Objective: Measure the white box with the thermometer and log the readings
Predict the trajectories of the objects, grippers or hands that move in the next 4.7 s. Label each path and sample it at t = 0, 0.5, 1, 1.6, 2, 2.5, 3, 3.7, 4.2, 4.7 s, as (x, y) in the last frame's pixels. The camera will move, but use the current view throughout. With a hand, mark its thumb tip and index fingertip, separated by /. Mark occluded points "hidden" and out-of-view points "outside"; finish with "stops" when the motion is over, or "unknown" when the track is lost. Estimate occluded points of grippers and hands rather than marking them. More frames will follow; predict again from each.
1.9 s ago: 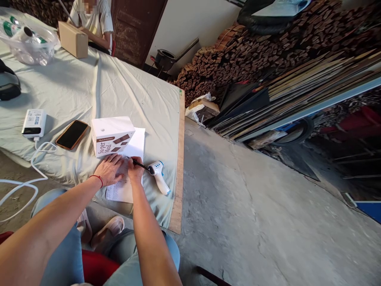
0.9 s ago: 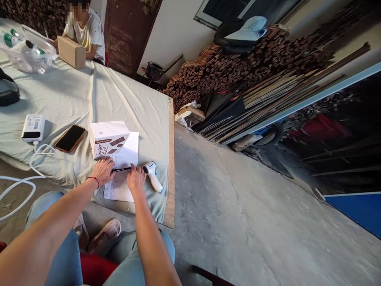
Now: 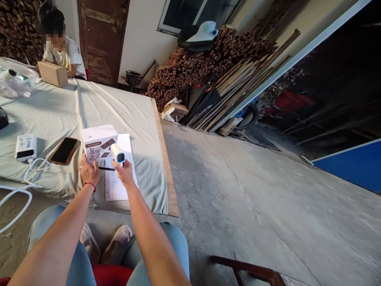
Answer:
white infrared thermometer: (119, 158) (113, 154) (114, 154) (146, 170) (148, 174) stops
black pen: (105, 168) (103, 169) (103, 168) (107, 172) (106, 171) (136, 165) (129, 162) stops
left hand: (94, 161)/(85, 154) (96, 162)/(88, 155) (95, 163)/(87, 155) (95, 168)/(89, 160) (93, 168)/(89, 163) (106, 171)/(106, 167) (115, 175)/(115, 167) stops
right hand: (112, 162)/(115, 165) (108, 157)/(108, 159) (108, 156)/(108, 159) (144, 174)/(147, 171) (116, 172)/(115, 170) (127, 162)/(128, 162) (121, 162)/(120, 163) stops

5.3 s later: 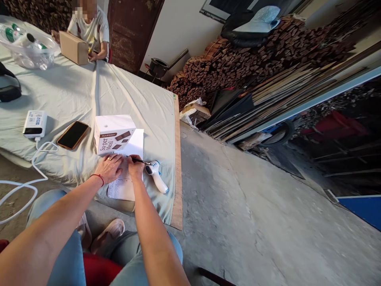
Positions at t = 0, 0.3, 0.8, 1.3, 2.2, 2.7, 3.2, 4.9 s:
white infrared thermometer: (156, 175) (156, 175) (156, 175) (156, 175) (153, 169) (138, 153) (123, 137) (155, 165)
black pen: (141, 161) (140, 161) (142, 161) (141, 162) (119, 167) stops
left hand: (120, 169)/(123, 161) (120, 169)/(122, 160) (121, 169)/(122, 161) (120, 169)/(122, 160) (104, 158)/(102, 154) (101, 146)/(95, 139) (98, 144)/(93, 138) unknown
right hand: (130, 157)/(129, 157) (130, 158)/(128, 157) (131, 158)/(130, 158) (133, 156)/(132, 156) (148, 174)/(154, 171) (135, 158)/(130, 158) (118, 141)/(118, 146) (136, 167)/(136, 162)

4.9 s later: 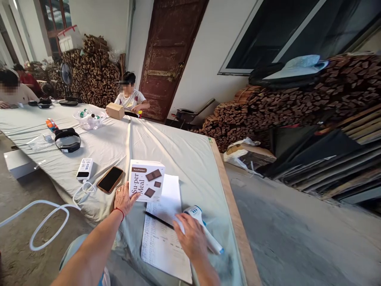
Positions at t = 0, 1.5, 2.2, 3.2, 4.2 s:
black pen: (160, 220) (178, 217) stops
right hand: (177, 222)/(177, 216) (168, 210)/(166, 210) (169, 210)/(167, 211) stops

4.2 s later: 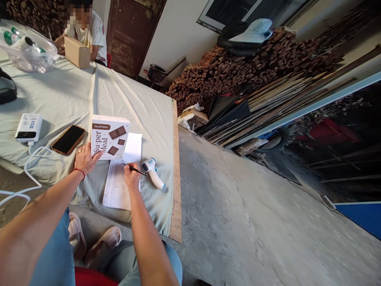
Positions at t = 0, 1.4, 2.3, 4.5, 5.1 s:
white infrared thermometer: (153, 172) (150, 169) (119, 144) (154, 178) (154, 178)
black pen: (135, 169) (116, 177) (116, 177) (116, 177) (124, 172)
right hand: (128, 165)/(127, 167) (147, 175)/(155, 170) (115, 149)/(116, 154) (153, 191)/(147, 192) (135, 177)/(133, 175)

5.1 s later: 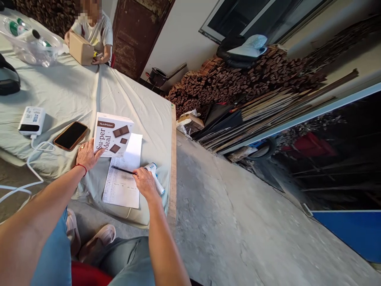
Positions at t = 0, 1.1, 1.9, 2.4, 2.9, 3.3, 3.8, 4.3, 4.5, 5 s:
black pen: (124, 170) (134, 168) (134, 168) (135, 168) (134, 168) (135, 168) (134, 169) (135, 169) (137, 169) (120, 175)
right hand: (134, 175)/(132, 174) (124, 164)/(123, 164) (126, 164)/(125, 165) (127, 164)/(126, 165) (126, 164)/(125, 165) (128, 165)/(126, 165) (126, 164)/(126, 165) (127, 165)/(126, 165) (129, 165)/(128, 165) (136, 177)/(135, 171)

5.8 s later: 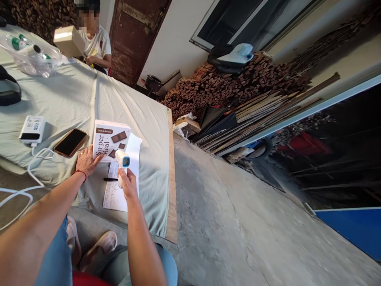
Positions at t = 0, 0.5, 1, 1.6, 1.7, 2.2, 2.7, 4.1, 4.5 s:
white infrared thermometer: (122, 163) (117, 163) (116, 163) (140, 169) (146, 170) (151, 179) (153, 184) stops
black pen: (111, 180) (111, 180) (111, 180) (111, 180) (111, 180) (111, 180) (124, 176) (137, 175) (138, 174)
right hand: (121, 169)/(120, 174) (114, 169)/(114, 171) (111, 169)/(112, 172) (135, 174)/(133, 173) (140, 176)/(142, 173) (144, 184)/(147, 178) (133, 183)/(131, 181) (124, 170)/(124, 171) (125, 170)/(125, 171)

